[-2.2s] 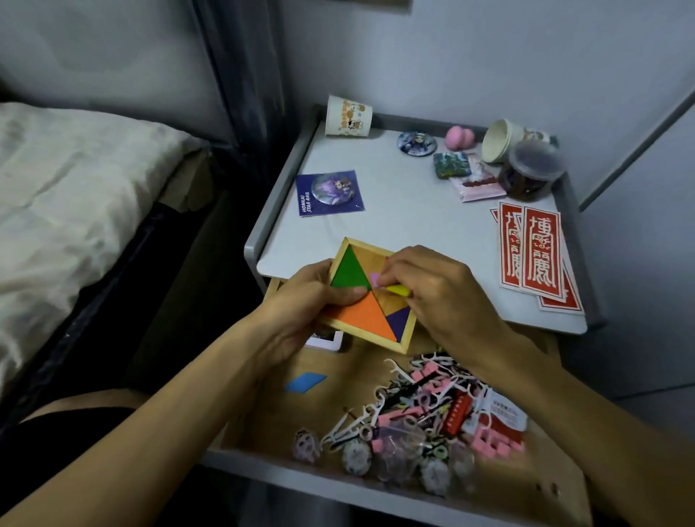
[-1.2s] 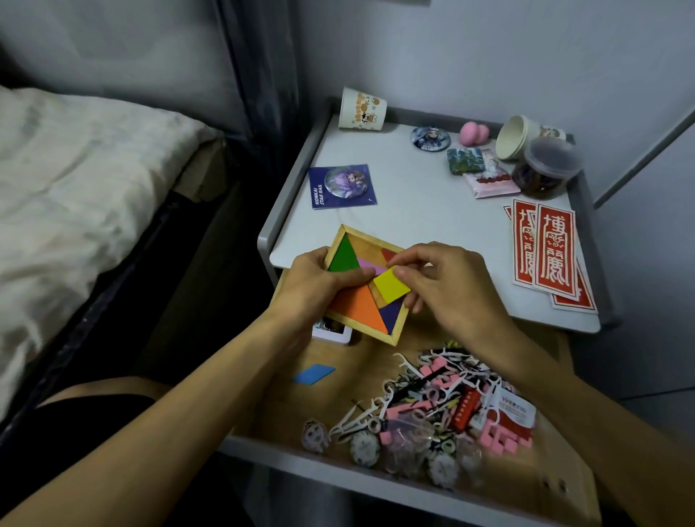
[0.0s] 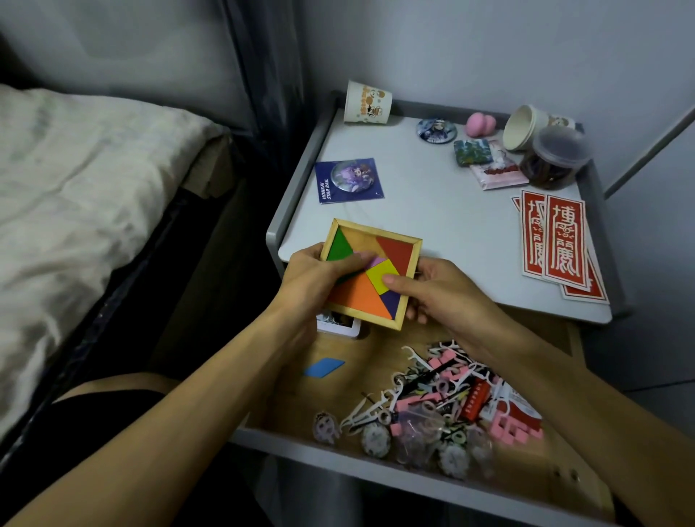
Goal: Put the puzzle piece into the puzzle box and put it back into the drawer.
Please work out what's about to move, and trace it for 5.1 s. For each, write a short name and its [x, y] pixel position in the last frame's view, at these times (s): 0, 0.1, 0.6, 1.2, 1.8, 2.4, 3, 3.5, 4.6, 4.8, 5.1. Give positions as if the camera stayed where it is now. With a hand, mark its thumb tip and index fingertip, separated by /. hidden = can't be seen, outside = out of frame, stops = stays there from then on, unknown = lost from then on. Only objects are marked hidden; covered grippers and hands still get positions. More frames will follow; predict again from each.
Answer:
wooden tangram puzzle tray: [370, 273] [351, 263] [297, 236] [345, 256] [402, 296] [372, 275] [322, 377] [324, 354] [307, 329] [311, 329] [326, 378]
yellow square puzzle piece: [383, 276] [367, 264] [316, 234] [364, 257] [419, 305] [389, 275] [339, 377] [343, 354] [325, 335] [329, 335] [344, 375]
blue parallelogram puzzle piece: [324, 368] [324, 368] [317, 368] [380, 278] [397, 257] [364, 245] [321, 351] [325, 323] [313, 301] [316, 301] [322, 352]
left hand: [377, 256]/[359, 252] [356, 246]/[340, 242] [300, 220]/[288, 219] [340, 234]/[334, 235] [403, 272]/[397, 262] [361, 245]/[365, 250] [296, 285]/[273, 290] [320, 310]/[294, 296] [305, 296]/[299, 281] [306, 297]/[300, 285] [278, 279]/[261, 268]
right hand: [384, 272]/[380, 281] [396, 255]/[383, 276] [325, 356]/[318, 355] [387, 285]/[387, 276] [400, 260]/[413, 258] [406, 263]/[399, 270] [348, 381]/[354, 387] [356, 357]/[351, 366] [351, 409]/[349, 400] [345, 336]/[338, 342] [355, 370]/[356, 379]

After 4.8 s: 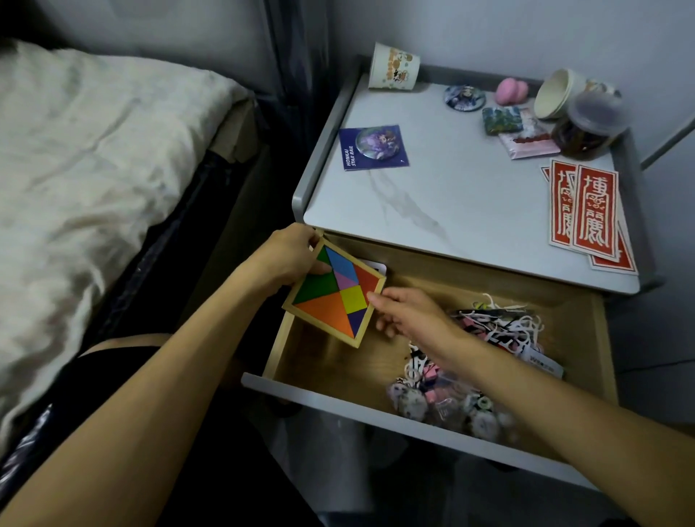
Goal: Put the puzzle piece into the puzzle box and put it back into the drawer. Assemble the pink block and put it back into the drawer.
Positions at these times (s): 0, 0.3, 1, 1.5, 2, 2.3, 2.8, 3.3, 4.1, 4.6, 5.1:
wooden tangram puzzle tray: [336, 291] [348, 340] [339, 335] [365, 336] stops
yellow square puzzle piece: [353, 299] [365, 339] [352, 336] stops
blue parallelogram puzzle piece: [341, 264] [345, 315] [338, 312] stops
long pink notched block: hidden hidden hidden hidden hidden hidden hidden hidden [438, 309] [447, 290] [418, 276]
long pink notched block: hidden hidden hidden hidden hidden hidden [520, 386] [520, 386] [523, 383] [455, 331] [429, 303]
white and red packet: [541, 365] [541, 365] [541, 365] [541, 365] [527, 370] [534, 359] [535, 321] [545, 318] stops
left hand: [332, 261]/[326, 249] [304, 242]/[288, 231] [303, 261]/[303, 264] [390, 289]/[379, 274] [450, 380]/[453, 346] [437, 375]/[438, 355] [442, 368]/[442, 353] [440, 370]/[441, 361] [443, 311]/[441, 319] [470, 313]/[476, 318] [425, 313]/[415, 296]
right hand: [369, 298]/[361, 305] [376, 333]/[377, 342] [361, 327]/[368, 339] [481, 336]/[485, 341] [533, 404]/[502, 340] [532, 381]/[517, 337] [533, 363]/[521, 333] [560, 387]/[532, 366] [527, 374]/[531, 372] [474, 314]/[459, 315] [480, 371]/[463, 330]

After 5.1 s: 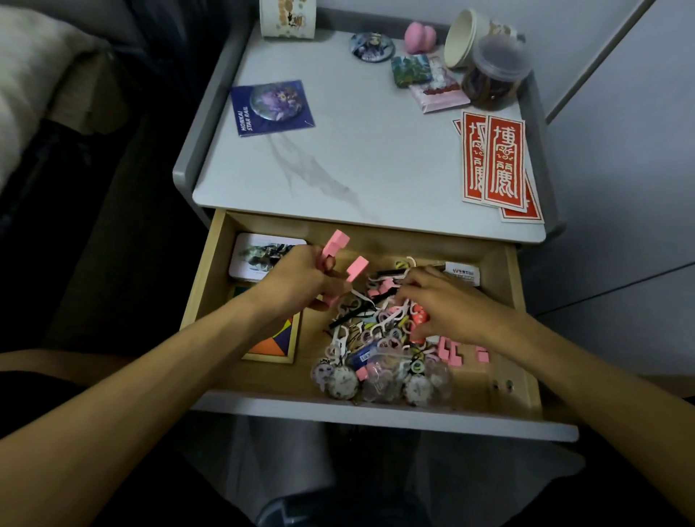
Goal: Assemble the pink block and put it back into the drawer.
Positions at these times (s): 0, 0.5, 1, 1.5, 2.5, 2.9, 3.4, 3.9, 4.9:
long pink notched block: [331, 250] [333, 250] [337, 250] [335, 252] [318, 245] [324, 241] [336, 246] [341, 261] [352, 254]
long pink notched block: [347, 277] [348, 276] [351, 277] [349, 278] [352, 264] [357, 259] [371, 263] [366, 277] [389, 271]
long pink notched block: [363, 373] [363, 373] [363, 373] [363, 372] [397, 270] [419, 283] [412, 278] [389, 282] [430, 283]
short pink notched block: hidden [407, 303] [406, 299] [408, 287] hidden hidden hidden hidden hidden
small red tube with white lettering: [418, 321] [443, 319] [432, 308] [443, 308] [443, 308] [443, 308] hidden hidden hidden
left hand: [344, 289]/[330, 271] [345, 288]/[333, 271] [347, 288]/[337, 271] [344, 291]/[333, 278] [343, 281]/[329, 270] [347, 274]/[330, 265] [361, 279]/[340, 268] [371, 292]/[376, 281] [351, 234]/[363, 268]
right hand: [409, 338]/[391, 299] [447, 306]/[433, 294] [425, 324]/[403, 282] [362, 379]/[350, 359] [388, 253]/[376, 255] [400, 247]/[390, 259] [405, 248]/[388, 254] [381, 265]/[372, 256] [391, 256]/[383, 265]

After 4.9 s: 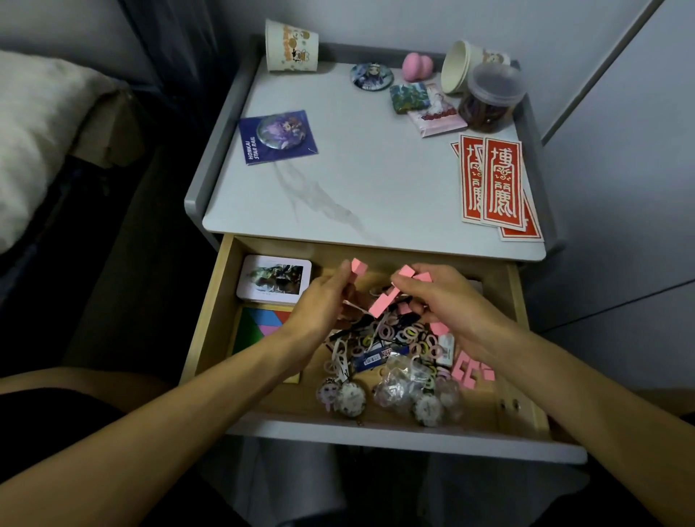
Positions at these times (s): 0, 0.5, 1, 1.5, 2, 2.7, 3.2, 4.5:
long pink notched block: [354, 276] [351, 295] [346, 289] [350, 279] [357, 279] [347, 278] [350, 274] [367, 306]
long pink notched block: [391, 291] [375, 290] [377, 263] [367, 246] [366, 261] [353, 258] [359, 255] [377, 289]
long pink notched block: [431, 303] [423, 304] [424, 303] [411, 291] [402, 277] [399, 284] [407, 272] [380, 257]
left hand: [353, 257]/[365, 289] [357, 275]/[368, 291] [351, 276]/[366, 264] [354, 265]/[364, 262] [346, 258]/[353, 251] [329, 247]/[340, 251] [327, 246]/[333, 244] [358, 283]/[361, 275]
right hand: [392, 277]/[385, 286] [385, 282]/[381, 281] [391, 257]/[371, 264] [379, 262]/[368, 254] [360, 273]/[373, 268] [363, 283]/[361, 259] [370, 274]/[366, 251] [379, 268]/[365, 247]

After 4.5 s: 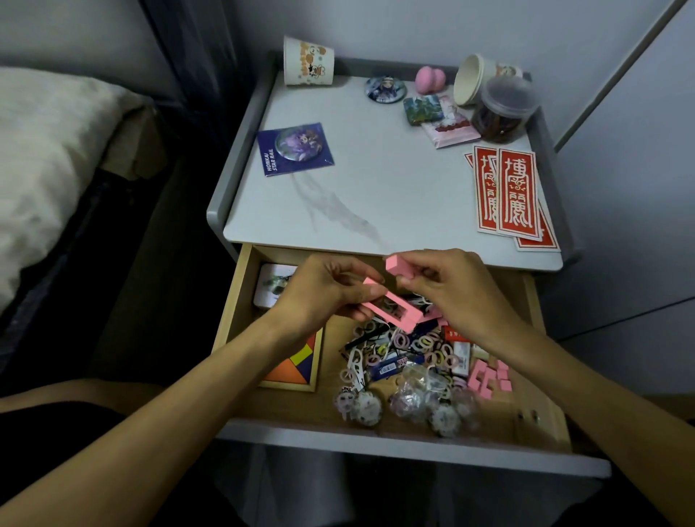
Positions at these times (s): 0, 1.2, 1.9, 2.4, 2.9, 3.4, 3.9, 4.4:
long pink notched block: [386, 315] [384, 303] [376, 303] [349, 294] [290, 370] [255, 408] stops
long pink notched block: [395, 299] [391, 286] [380, 284] [356, 278] [292, 353] [255, 395] stops
long pink notched block: [401, 267] [389, 270] [385, 271] [360, 264] [294, 340] [252, 383] stops
left hand: [377, 293]/[379, 285] [373, 279]/[380, 276] [360, 273]/[370, 271] [333, 264]/[345, 269] [251, 246]/[224, 249] [253, 272]/[238, 262] [240, 271]/[235, 261] [234, 272]/[234, 255]
right hand: [398, 278]/[384, 257] [395, 275]/[384, 265] [381, 284]/[374, 256] [360, 309]/[367, 254] [304, 368]/[298, 340] [284, 380]/[264, 372] [286, 373]/[255, 367] [283, 377]/[262, 372]

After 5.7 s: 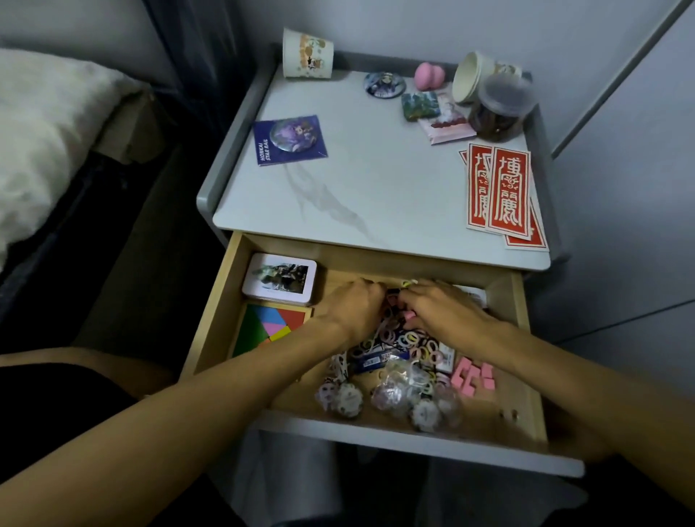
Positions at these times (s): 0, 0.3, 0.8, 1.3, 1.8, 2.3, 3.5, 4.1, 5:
short pink notched block: hidden [394, 301] [398, 307] [380, 317] [356, 290] [353, 284] [346, 289] [348, 298] [357, 307]
short pink notched block: hidden [430, 292] [416, 296] [397, 301] [366, 283] [362, 274] [355, 277] [356, 287] [364, 293]
short pink notched block: [441, 316] [441, 316] [434, 320] [433, 321] [399, 292] [406, 293] [420, 297] [397, 278] [369, 271]
left hand: [382, 305]/[378, 296] [384, 302]/[382, 293] [399, 304]/[382, 305] [371, 315]/[372, 314] [357, 281]/[363, 281] [347, 272]/[354, 271] [342, 272]/[348, 270] [345, 281]/[351, 278] [356, 293]/[365, 287]
right hand: [406, 325]/[401, 307] [420, 295]/[420, 293] [438, 315]/[427, 303] [395, 301]/[390, 300] [353, 291]/[364, 281] [368, 282]/[362, 271] [396, 266]/[386, 276] [386, 289]/[378, 268] [374, 271]/[366, 259]

